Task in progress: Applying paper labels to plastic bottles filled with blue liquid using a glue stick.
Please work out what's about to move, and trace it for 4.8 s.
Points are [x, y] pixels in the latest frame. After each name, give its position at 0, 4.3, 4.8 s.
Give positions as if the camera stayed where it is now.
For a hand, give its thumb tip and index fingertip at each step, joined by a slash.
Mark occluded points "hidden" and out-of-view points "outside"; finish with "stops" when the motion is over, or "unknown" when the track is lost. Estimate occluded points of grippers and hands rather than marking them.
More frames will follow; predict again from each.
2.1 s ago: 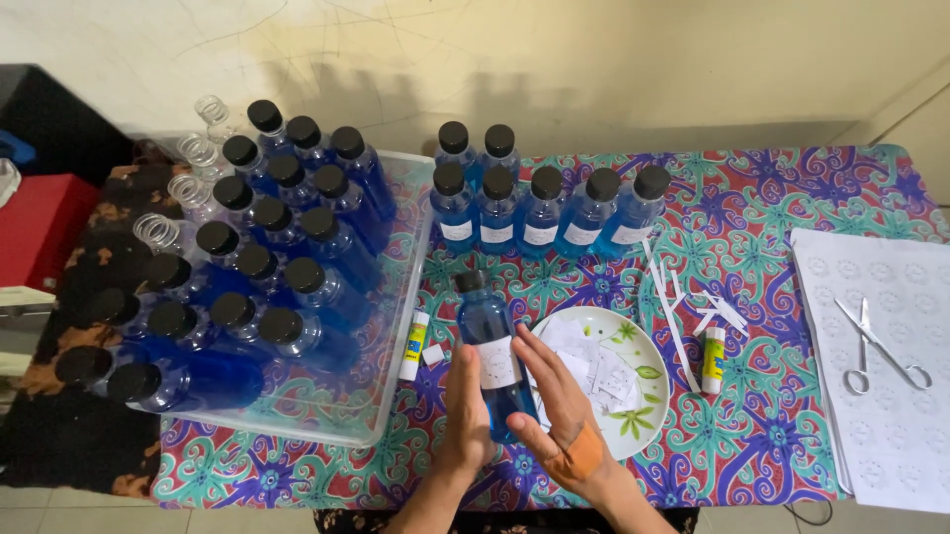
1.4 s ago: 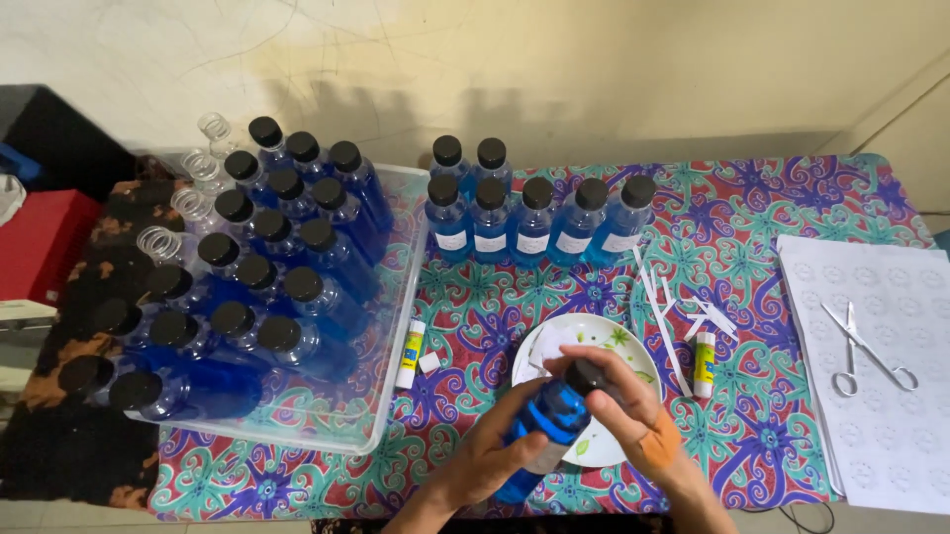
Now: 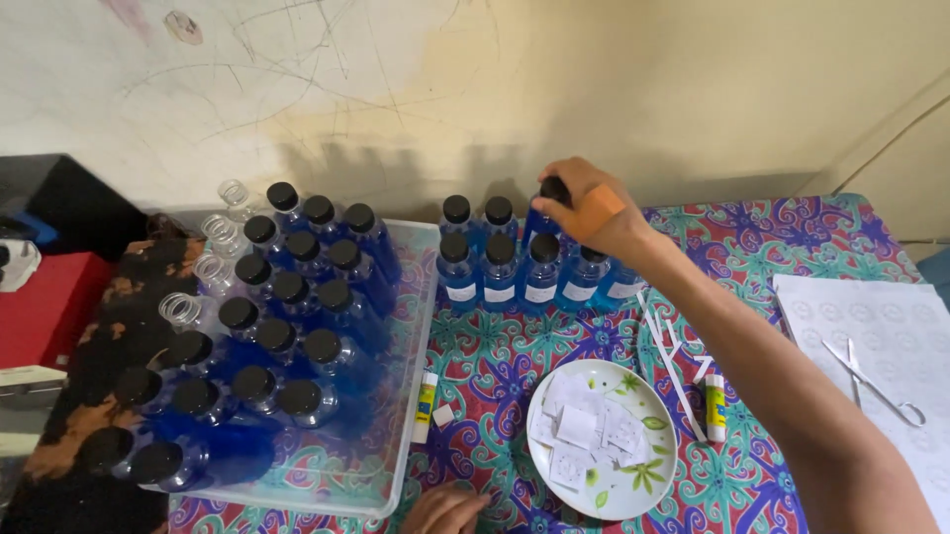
left hand: [483, 523]/[488, 491] [345, 446]/[276, 411] [352, 418]/[279, 402]

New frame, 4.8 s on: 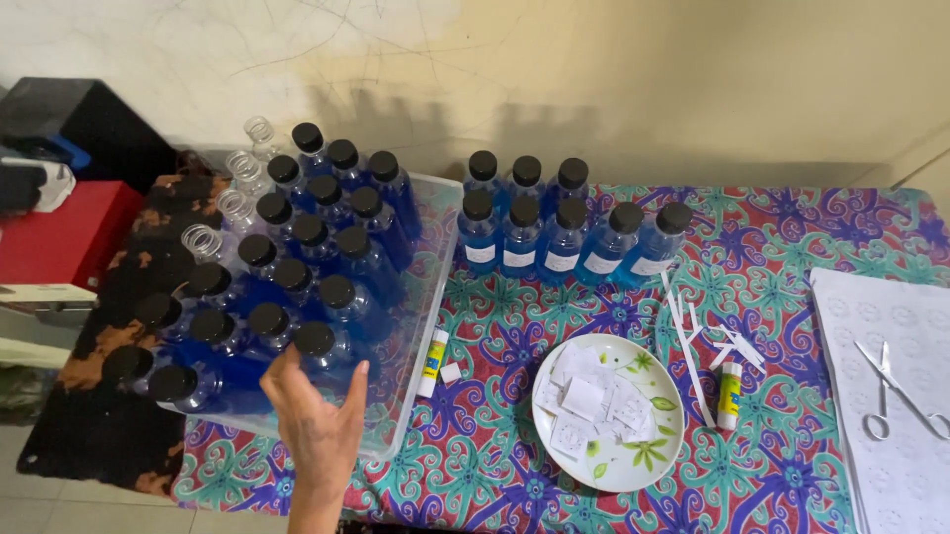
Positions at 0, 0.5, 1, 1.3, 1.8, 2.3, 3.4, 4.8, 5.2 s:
light blue liquid bottle with black cap: [338, 360] [334, 374] [483, 380] [507, 367] [509, 354] stops
yellow and white glue stick: [729, 396] [729, 396] [729, 396] [729, 396] [729, 396] [729, 396] [729, 396] [676, 414] [661, 417]
left hand: [365, 368]/[295, 345] [360, 394]/[294, 366] [505, 408]/[474, 355] [522, 387]/[498, 337] [522, 378]/[499, 319] [527, 386]/[493, 317] [601, 428]/[604, 415] [591, 409]/[604, 389] [606, 424]/[608, 389]
right hand: [709, 530]/[685, 509] outside [710, 425]/[716, 387] [643, 407]/[643, 379] [589, 388]/[592, 375] [635, 395]/[624, 373] [658, 416]/[643, 384] [685, 429]/[708, 387] [656, 435]/[680, 417]

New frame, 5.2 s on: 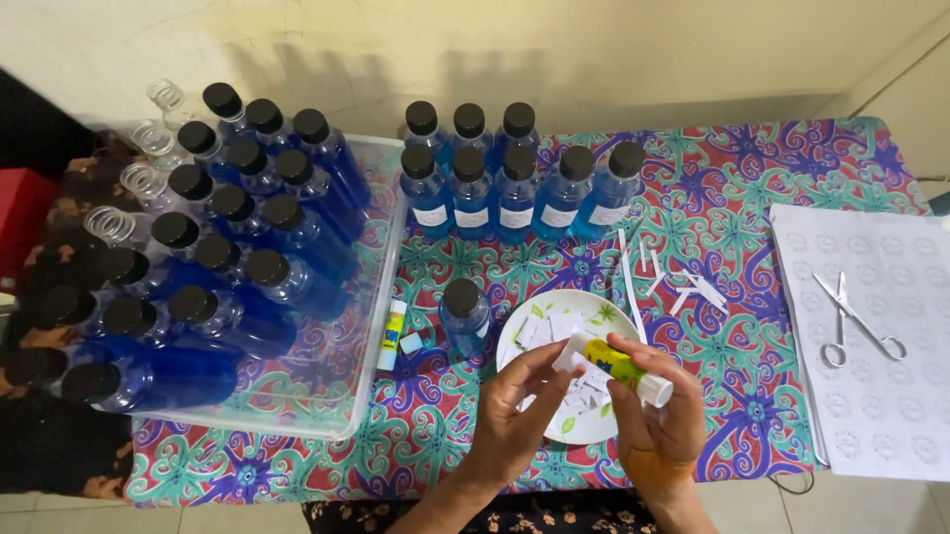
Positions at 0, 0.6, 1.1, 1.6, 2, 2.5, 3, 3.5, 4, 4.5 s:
yellow and white glue stick: [619, 366] [601, 360] [605, 351] [595, 365] [583, 376] [599, 347] [594, 347] [591, 347] [581, 346] [573, 354]
small white paper label: [570, 357] [559, 348] [567, 350] [560, 353] [553, 359] [560, 355] [554, 354] [545, 349] [538, 346] [534, 345]
left hand: [566, 379]/[568, 344] [552, 366]/[560, 325] [539, 373]/[563, 325] [524, 373]/[558, 329] [519, 370]/[551, 327] [526, 374]/[556, 330] [545, 372]/[554, 327] [544, 362]/[554, 323] [527, 351]/[546, 325] [523, 353]/[542, 332]
right hand: [616, 385]/[638, 364] [594, 373]/[612, 355] [602, 365]/[614, 344] [592, 377]/[602, 356] [579, 386]/[589, 365] [599, 363]/[608, 339] [591, 358]/[602, 338] [586, 358]/[599, 338] [578, 358]/[585, 336] [572, 367]/[575, 346]

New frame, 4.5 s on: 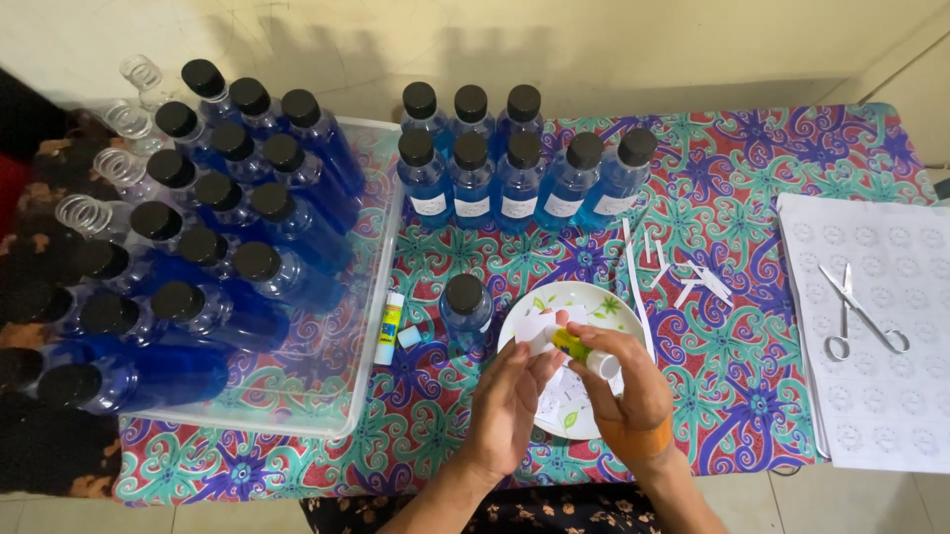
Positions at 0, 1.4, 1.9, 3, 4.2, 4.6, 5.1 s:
yellow and white glue stick: [579, 350] [551, 362] [547, 358] [548, 350] [574, 341] [564, 340] [554, 355]
small white paper label: [537, 340] [521, 351] [517, 349] [526, 343] [533, 333] [532, 337] [527, 341]
left hand: [526, 349]/[546, 326] [484, 335]/[547, 308] [495, 344]/[544, 313] [528, 356]/[554, 326] stops
right hand: [577, 363]/[582, 342] [549, 374]/[552, 351] [544, 371]/[548, 346] [547, 361]/[552, 338] [571, 355]/[576, 332] [562, 353]/[567, 333] [556, 366]/[557, 343]

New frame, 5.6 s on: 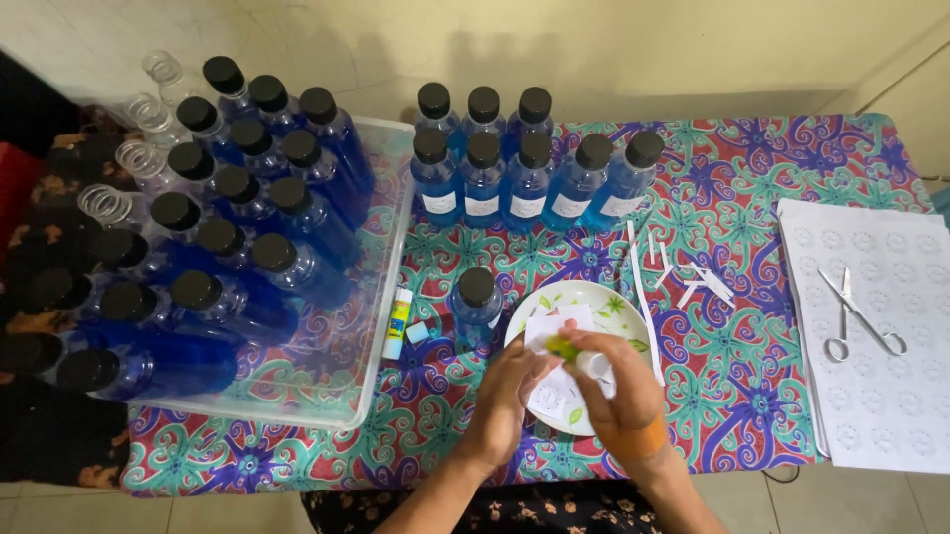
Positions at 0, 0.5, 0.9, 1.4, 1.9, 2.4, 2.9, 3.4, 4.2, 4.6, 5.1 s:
light blue liquid bottle with black cap: [477, 309] [477, 309] [477, 309] [477, 309] [477, 309] [478, 328] [529, 347] [532, 350] stops
yellow and white glue stick: [573, 355] [705, 337] stops
small white paper label: [539, 341] [546, 339] [555, 352] [564, 395] [615, 364] [618, 369] [548, 383] [538, 369] stops
left hand: [533, 355]/[554, 336] [528, 356]/[559, 326] [554, 377]/[578, 338] [572, 407]/[593, 346] [471, 363]/[444, 319] [495, 338]/[488, 290] [493, 329]/[515, 292] [498, 342]/[521, 289] [539, 368]/[533, 296] stops
right hand: [576, 363]/[578, 338] [692, 330]/[717, 331] [642, 336]/[640, 307] [569, 387]/[551, 383] [620, 355]/[614, 355] [627, 368]/[620, 369] [567, 382]/[562, 385] [556, 377]/[568, 347] [555, 382]/[575, 350] [553, 380]/[573, 348] [550, 377]/[573, 342]

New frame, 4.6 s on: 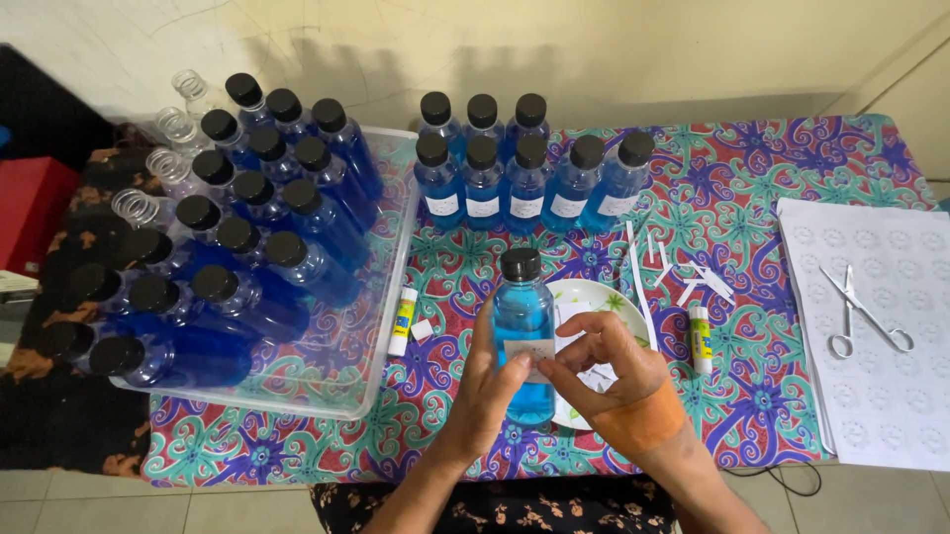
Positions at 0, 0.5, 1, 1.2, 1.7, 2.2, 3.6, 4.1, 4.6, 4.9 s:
light blue liquid bottle with black cap: [524, 340] [524, 341] [527, 345] [529, 346] [539, 353] [540, 354] [522, 329] [519, 327] [506, 313] [504, 290]
small white paper label: [528, 360] [527, 361] [527, 361] [528, 362] [540, 372] [540, 373] [531, 340] [534, 340] [517, 322] [506, 292]
left hand: [525, 355]/[525, 291] [526, 352]/[525, 294] [525, 351]/[529, 293] [529, 353]/[537, 301] [540, 363]/[540, 300] [541, 364]/[542, 302] [516, 343]/[499, 289] [515, 344]/[487, 291] [496, 326]/[511, 291] [495, 274]/[493, 245]
right hand: [542, 369]/[561, 338] [541, 367]/[562, 333] [547, 364]/[553, 318] [548, 366]/[551, 321] [559, 350]/[546, 326] [562, 348]/[546, 330] [537, 370]/[552, 317] [534, 363]/[550, 314] [539, 354]/[543, 297] [523, 292]/[525, 253]

